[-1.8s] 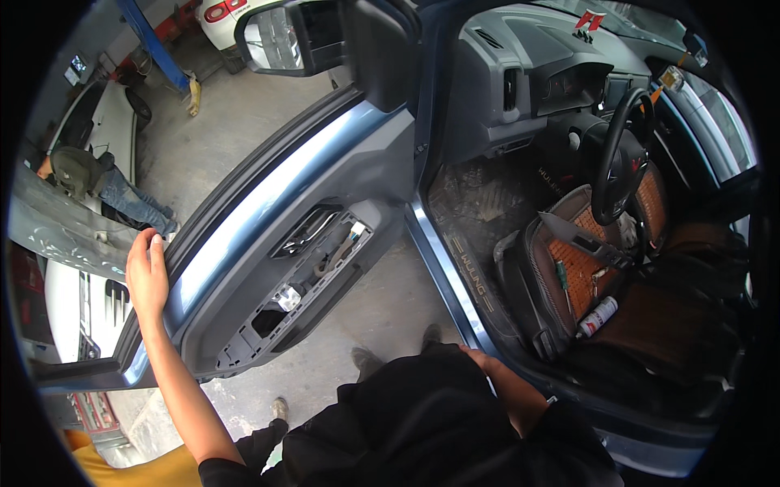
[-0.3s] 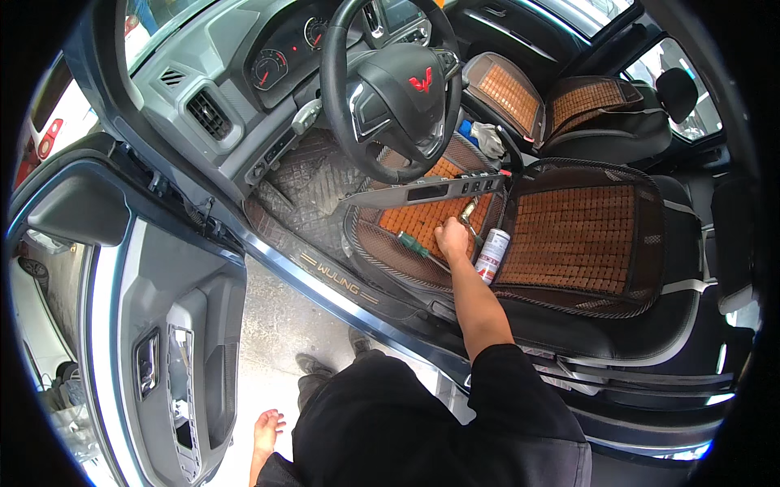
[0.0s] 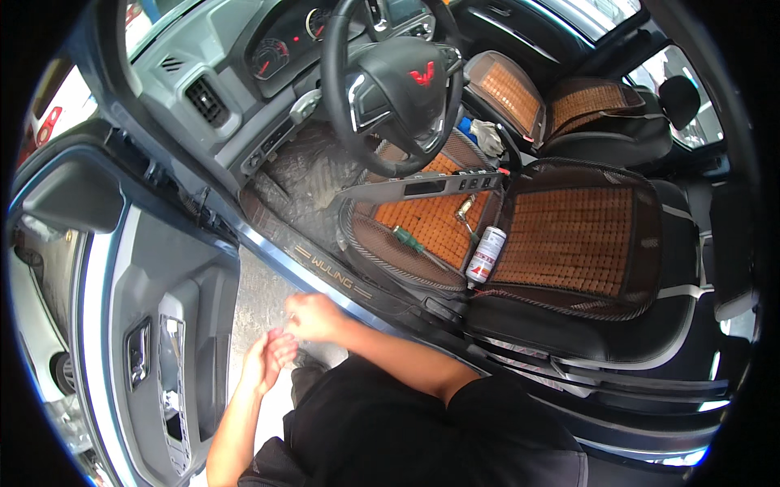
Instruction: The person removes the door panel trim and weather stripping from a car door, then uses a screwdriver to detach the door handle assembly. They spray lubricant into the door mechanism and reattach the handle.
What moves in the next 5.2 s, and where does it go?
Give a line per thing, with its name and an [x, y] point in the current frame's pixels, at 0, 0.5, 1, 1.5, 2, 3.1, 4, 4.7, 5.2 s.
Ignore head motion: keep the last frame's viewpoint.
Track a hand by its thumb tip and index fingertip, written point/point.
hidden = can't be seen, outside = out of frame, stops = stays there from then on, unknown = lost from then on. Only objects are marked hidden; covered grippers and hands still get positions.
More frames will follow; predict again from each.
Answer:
green-handled screwdriver: [418, 247] [418, 247] [418, 247] [418, 247] [418, 247] [463, 221] [254, 365] [249, 381] [247, 374]
small metal screw: hidden hidden hidden [296, 352] [281, 369] [223, 372] [226, 371] [220, 371] [213, 370]
left hand: [269, 338]/[282, 338] [262, 356]/[274, 359] [247, 360]/[260, 364] [292, 352]/[302, 353] [284, 368]/[294, 367] [219, 368]/[225, 371] [220, 371]/[225, 369] [213, 371]/[220, 369] [207, 369]/[211, 365]
right hand: [298, 316]/[302, 304] [390, 220]/[396, 214] [414, 210]/[419, 211] [295, 352]/[295, 347] [280, 375]/[283, 367] [441, 220]/[456, 211] [274, 359]/[275, 339] [274, 392]/[271, 378] [275, 381]/[266, 365]

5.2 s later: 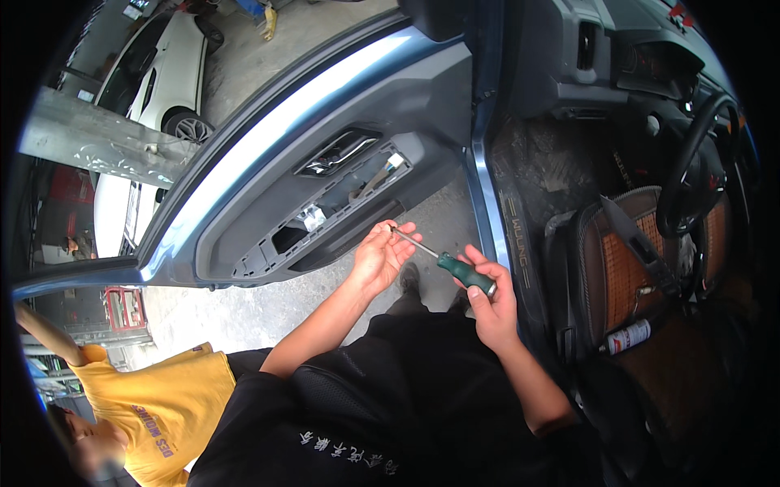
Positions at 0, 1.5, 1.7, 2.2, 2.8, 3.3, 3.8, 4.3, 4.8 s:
green-handled screwdriver: [446, 261] [413, 214] [401, 199] [405, 191] [404, 203] [394, 242] [393, 248] [420, 248] [416, 259]
small metal screw: [391, 228] [364, 165] [356, 153] [364, 144] [355, 154] [350, 207] [338, 206] [365, 193] [360, 210]
left hand: [386, 223]/[395, 223] [352, 178]/[360, 178] [346, 168]/[353, 163] [330, 173]/[332, 146] [344, 195]/[352, 197] [332, 225]/[350, 221] [327, 198]/[342, 198] [343, 178]/[359, 177] [349, 205]/[365, 203]
right hand: [469, 288]/[476, 268] [430, 250]/[429, 240] [416, 232]/[415, 223] [414, 221]/[414, 214] [418, 236]/[419, 224] [428, 277]/[428, 262] [406, 284]/[412, 262] [419, 283]/[430, 266] [429, 294]/[437, 272]

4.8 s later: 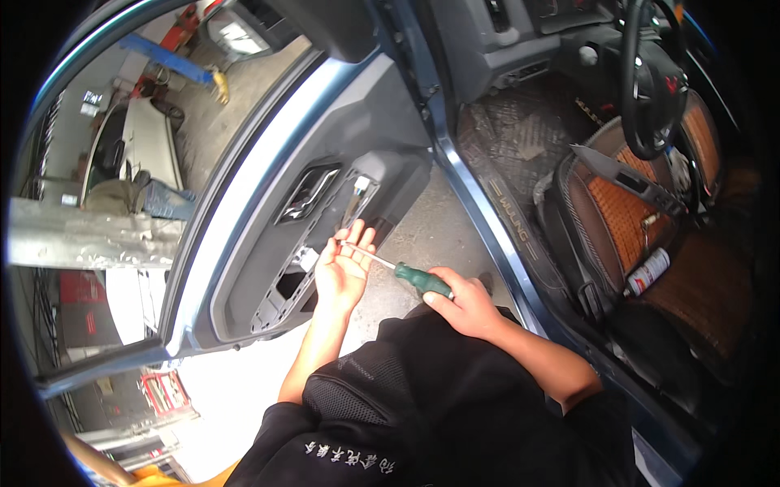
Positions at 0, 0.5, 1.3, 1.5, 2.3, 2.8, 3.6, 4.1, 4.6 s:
green-handled screwdriver: [401, 269] [397, 277] [397, 270] [401, 256] [350, 217] [338, 217] [342, 225] stops
small metal screw: [339, 241] [337, 251] [343, 243] [347, 223] [314, 191] [308, 190] stops
left hand: [330, 239]/[343, 233] [327, 246]/[344, 239] [330, 239]/[347, 236] [323, 235]/[338, 234] [306, 224]/[298, 226] [305, 223]/[299, 222] [336, 209]/[339, 236] stops
right hand: [426, 297]/[428, 274] [424, 303]/[427, 280] [421, 299]/[426, 276] [427, 283]/[429, 265] [369, 239]/[372, 229] [353, 245]/[362, 232] [358, 231]/[360, 246] [352, 246]/[367, 234] [364, 225]/[367, 237]

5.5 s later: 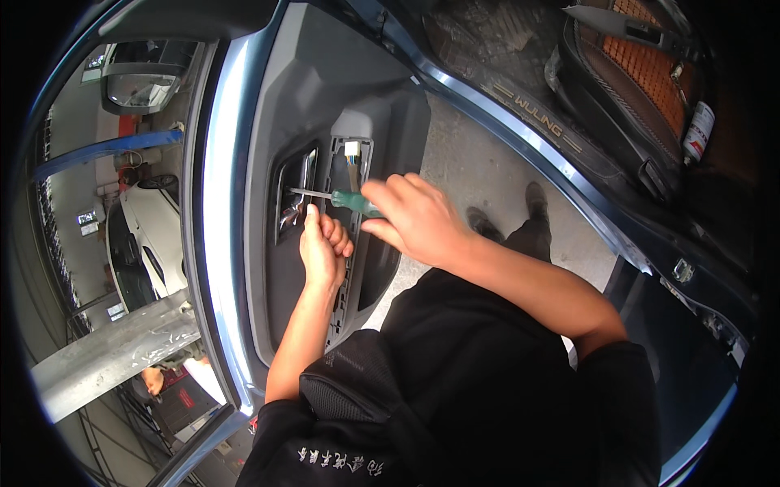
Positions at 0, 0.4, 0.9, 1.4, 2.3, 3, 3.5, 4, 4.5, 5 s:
green-handled screwdriver: [340, 198] [337, 207] [339, 201] [342, 203] [337, 200] [337, 204] [333, 205] [445, 141] [621, 70] [620, 69]
left hand: [306, 206]/[324, 236] [321, 211]/[326, 240] [328, 219]/[329, 243] [328, 216]/[329, 240] [328, 219]/[327, 245] [311, 219]/[321, 247] [301, 214]/[318, 236] [344, 182]/[345, 202] [323, 187]/[338, 197] [330, 200]/[296, 198]
right hand: [365, 218]/[375, 194] [363, 233]/[377, 207] [355, 217]/[371, 210] [354, 218]/[371, 212] [356, 219]/[374, 206] [357, 213]/[371, 201] [352, 209]/[367, 208] [479, 163]/[477, 150] [630, 89]/[634, 80] [613, 80]/[622, 70]

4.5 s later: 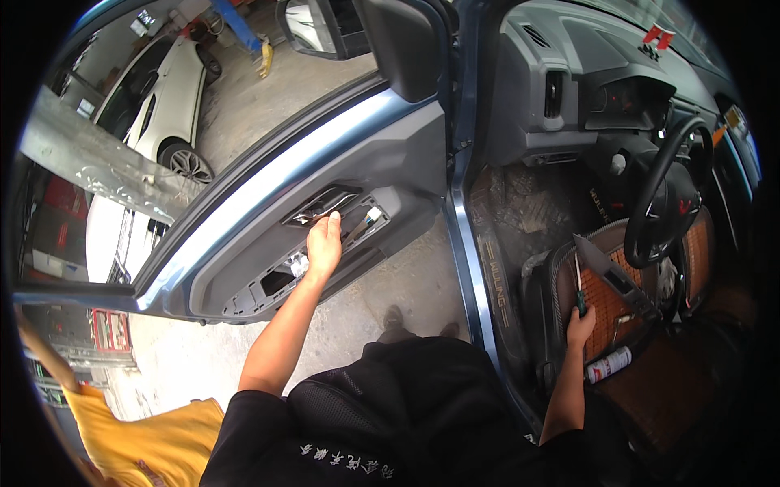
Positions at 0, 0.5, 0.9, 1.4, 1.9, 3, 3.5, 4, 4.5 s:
left hand: [335, 215]/[336, 228] [332, 227]/[313, 205] [328, 226]/[307, 202] [325, 225]/[316, 200] [318, 225]/[314, 198] [312, 266]/[313, 252] [342, 426]/[343, 433] [358, 394]/[360, 403] [351, 351]/[351, 358]
right hand: [576, 307]/[585, 304] [567, 295]/[579, 292] [345, 226]/[343, 211] [334, 218]/[329, 215] [328, 221]/[326, 216] [343, 244]/[345, 235] [346, 202]/[351, 194] [391, 210]/[396, 205] [554, 276]/[549, 275]

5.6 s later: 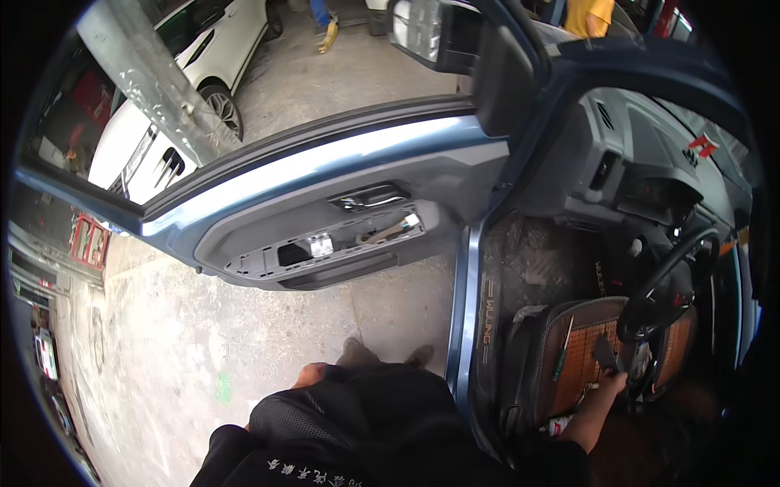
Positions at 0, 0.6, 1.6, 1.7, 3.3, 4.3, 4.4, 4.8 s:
gray window switch trim panel: [607, 358] [553, 364] [325, 336] [319, 335] [377, 377] hidden hidden hidden
left hand: [326, 372]/[327, 370] [297, 347]/[302, 349] [327, 345]/[331, 333] [328, 341]/[329, 331] [407, 343]/[412, 336] [411, 349]/[413, 346] stops
right hand: [626, 369]/[618, 367] [579, 368]/[571, 364] [358, 330]/[357, 332] [350, 331]/[350, 332] [335, 347]/[350, 338] [341, 356]/[350, 342] stops

